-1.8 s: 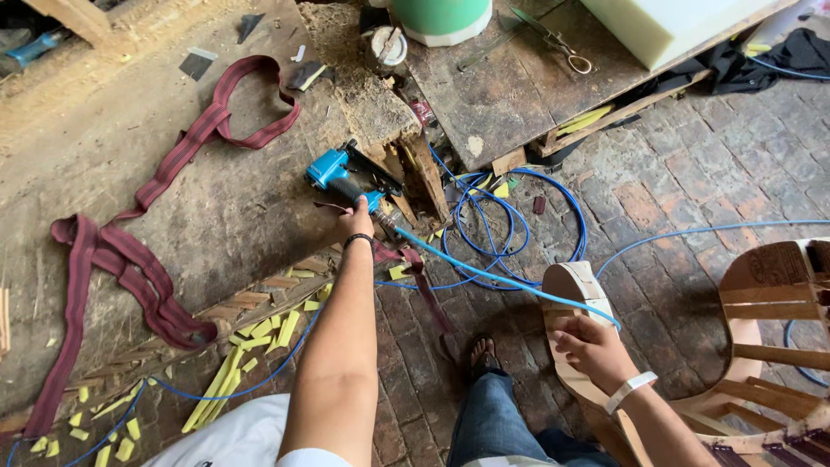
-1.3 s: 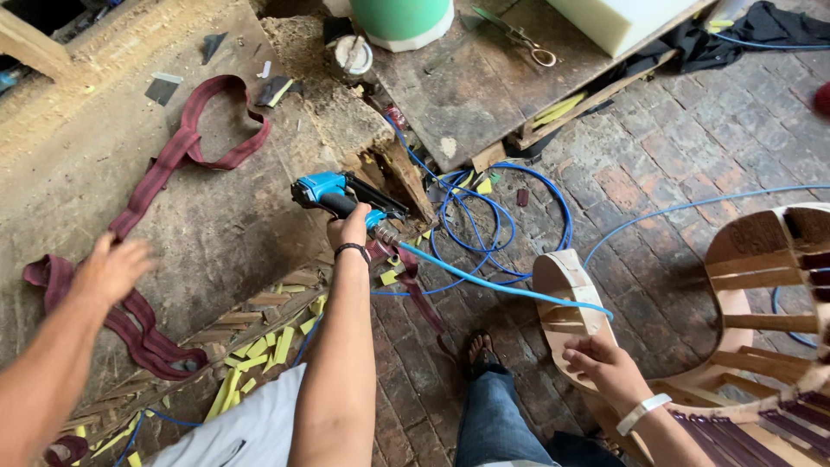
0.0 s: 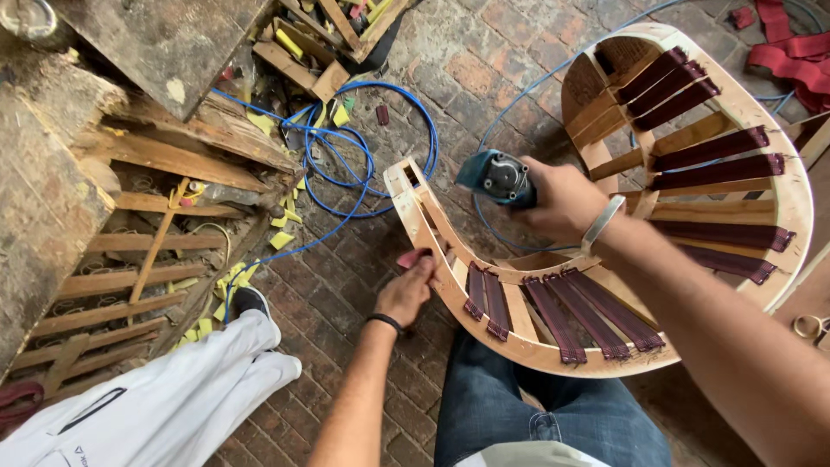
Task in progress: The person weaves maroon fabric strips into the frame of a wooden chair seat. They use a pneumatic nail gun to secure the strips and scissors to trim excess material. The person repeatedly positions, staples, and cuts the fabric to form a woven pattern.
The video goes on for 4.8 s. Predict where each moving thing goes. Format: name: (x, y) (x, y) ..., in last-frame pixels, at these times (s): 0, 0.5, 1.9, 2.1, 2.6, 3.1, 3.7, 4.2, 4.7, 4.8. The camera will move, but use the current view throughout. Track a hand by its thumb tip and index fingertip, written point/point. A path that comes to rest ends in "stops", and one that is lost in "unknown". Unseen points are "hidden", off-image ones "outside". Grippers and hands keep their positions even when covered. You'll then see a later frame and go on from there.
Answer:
blue pneumatic staple gun: (503, 180) (516, 231) (476, 237) (475, 234) (473, 231) (473, 231) (489, 240) (501, 245) (485, 249) (476, 246)
maroon webbing strip: (412, 259) (457, 253) (395, 335) (395, 334) (397, 339) (396, 340) (405, 322) (443, 280) (442, 297) (440, 300)
left hand: (431, 266)/(436, 281) (453, 240)/(449, 238) (433, 254)/(432, 256) (436, 254)/(435, 258) (436, 253)/(433, 258) (436, 253)/(434, 258) (450, 249)/(442, 249) (441, 248)/(432, 247) (418, 261)/(411, 261) (409, 261)/(402, 259)
right hand: (516, 217)/(510, 174) (530, 250)/(514, 229) (491, 258)/(481, 250) (489, 255)/(479, 248) (485, 251)/(474, 243) (488, 252)/(477, 244) (504, 261)/(496, 252) (524, 267)/(502, 249) (518, 263)/(494, 249) (510, 260)/(496, 251)

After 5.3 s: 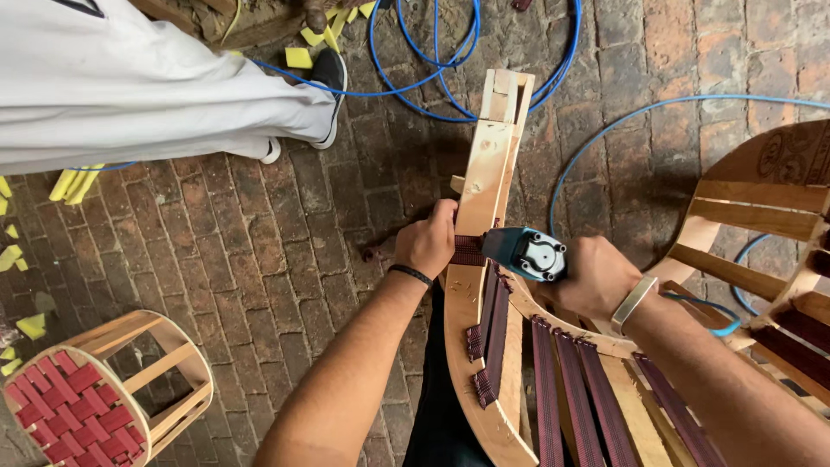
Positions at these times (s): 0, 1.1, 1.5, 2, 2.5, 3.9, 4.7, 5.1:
blue pneumatic staple gun: (529, 254) outside outside outside outside stops
brass-handled scissors: hidden hidden outside outside outside (477, 343) (483, 335) (697, 451)
maroon webbing strip: (463, 249) (447, 211) (480, 187) (480, 187) (480, 187) (444, 230) (436, 229) (485, 221)
left hand: (449, 216)/(452, 206) (513, 263)/(498, 244) outside outside outside (465, 245)/(454, 241) (462, 240)/(451, 239) (580, 268)/(564, 264)
right hand: (542, 286)/(563, 284) outside outside outside outside (473, 384)/(465, 418) (468, 358)/(469, 389) outside

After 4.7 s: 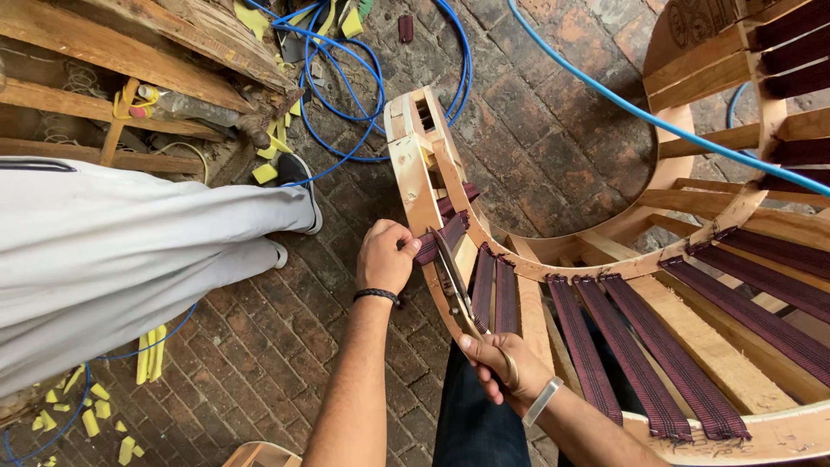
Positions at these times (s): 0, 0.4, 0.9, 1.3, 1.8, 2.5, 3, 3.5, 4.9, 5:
blue pneumatic staple gun: outside outside outside outside outside (768, 283) (525, 186) (512, 188) (488, 178) (486, 180)
brass-handled scissors: (467, 311) (701, 317) outside outside outside outside hidden hidden hidden hidden
maroon webbing strip: (428, 246) (469, 218) (641, 254) (618, 260) (553, 253) (287, 270) (404, 216) (398, 242) (389, 244) (388, 243)
left hand: (416, 243)/(406, 246) (497, 211)/(483, 215) (808, 266)/(787, 258) (760, 270)/(740, 263) (660, 255)/(639, 248) (261, 231)/(245, 240) (466, 184)/(463, 180) (442, 181)/(444, 185) (435, 181)/(436, 186) (436, 181)/(436, 186)
right hand: (466, 338)/(482, 365) (660, 371)/(663, 397) outside outside outside outside (546, 213)/(529, 180) (520, 224)/(498, 200) (497, 214)/(478, 202) (495, 211)/(484, 203)

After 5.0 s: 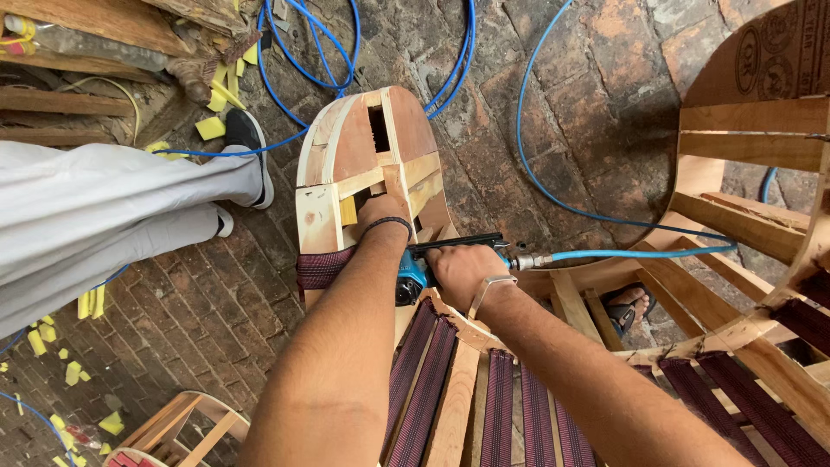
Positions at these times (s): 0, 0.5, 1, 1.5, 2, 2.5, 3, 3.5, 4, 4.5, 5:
blue pneumatic staple gun: (425, 269) (435, 263) (412, 258) (420, 281) (411, 263) (445, 308) (462, 358) (440, 360) (364, 289) (363, 287) (470, 402)
maroon webbing strip: (324, 269) (321, 267) (291, 272) (291, 272) (291, 272) (291, 272) (310, 271) (335, 301) (343, 266) (336, 268) (308, 290)
left hand: (391, 207)/(392, 211) (414, 203)/(422, 198) (353, 215)/(325, 169) (353, 211)/(327, 166) (355, 209)/(331, 163) (367, 213)/(359, 172) (407, 260)/(408, 249) (329, 288)/(304, 295) (315, 233)/(310, 232) (319, 230)/(313, 227) (304, 233)/(288, 220)
right hand: (447, 275)/(439, 256) (452, 275)/(436, 251) (439, 274)/(432, 243) (450, 295)/(439, 259) (442, 276)/(438, 245) (475, 320)/(466, 287) (488, 376)/(483, 326) (481, 371)/(480, 330) (415, 307)/(439, 292) (422, 303)/(449, 280) (484, 386)/(520, 335)

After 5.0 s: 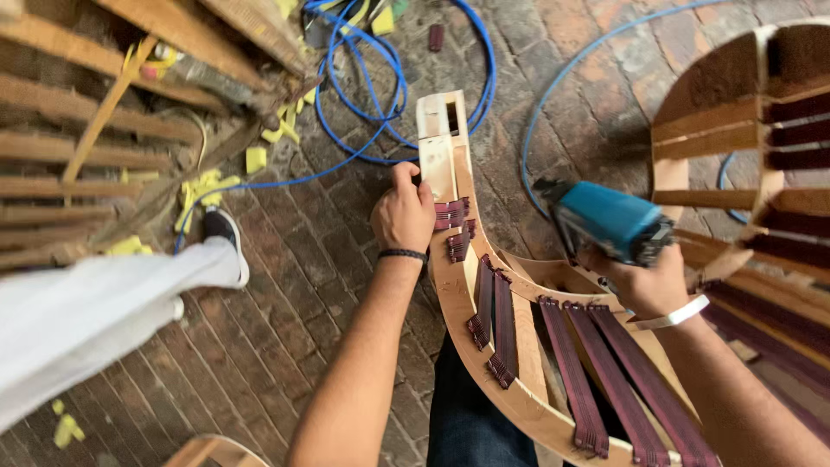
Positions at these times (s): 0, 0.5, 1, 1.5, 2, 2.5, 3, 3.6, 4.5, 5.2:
blue pneumatic staple gun: (607, 227) outside outside outside stops
brass-handled scissors: hidden (789, 460) (789, 460) outside outside (482, 334) (462, 307) (464, 287) outside outside
maroon webbing strip: (444, 215) (524, 226) (524, 226) (524, 226) (524, 226) (447, 219) (441, 221) (445, 226) outside outside
left hand: (427, 185)/(415, 175) (745, 335)/(752, 316) outside outside (673, 316)/(695, 302) (427, 227)/(404, 199) (426, 214)/(416, 208) (429, 219)/(420, 217) (823, 364)/(803, 354) outside/(829, 398)
right hand: (591, 256)/(609, 220) outside outside (775, 455)/outside outside (508, 369)/(497, 410) (467, 333)/(469, 365) (459, 312)/(466, 340) outside outside

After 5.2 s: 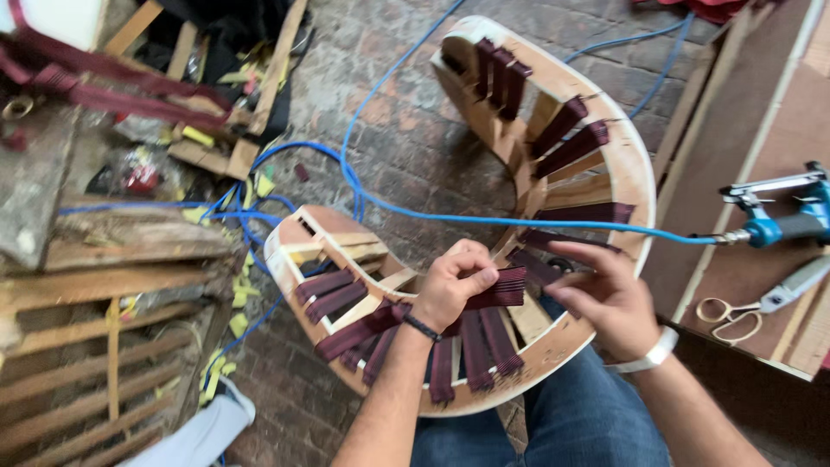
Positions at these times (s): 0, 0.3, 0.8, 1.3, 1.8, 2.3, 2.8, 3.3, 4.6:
maroon webbing strip: (493, 288) (377, 325) (323, 347) (127, 380) (186, 365) (188, 376) (240, 365) (231, 325) (337, 285)
left hand: (497, 274)/(495, 275) (355, 317)/(357, 280) (286, 369)/(288, 359) (208, 346)/(228, 332) (232, 376)/(236, 379) (240, 382)/(248, 378) (271, 399)/(275, 408) (163, 376)/(158, 361) (360, 258)/(364, 259)
right hand: (568, 302)/(569, 260) (388, 323)/(396, 305) (426, 245)/(429, 247) (273, 342)/(284, 312) (286, 276)/(292, 275) (277, 313)/(269, 329) (351, 256)/(322, 271) (456, 189)/(449, 191) (672, 250)/(679, 250)

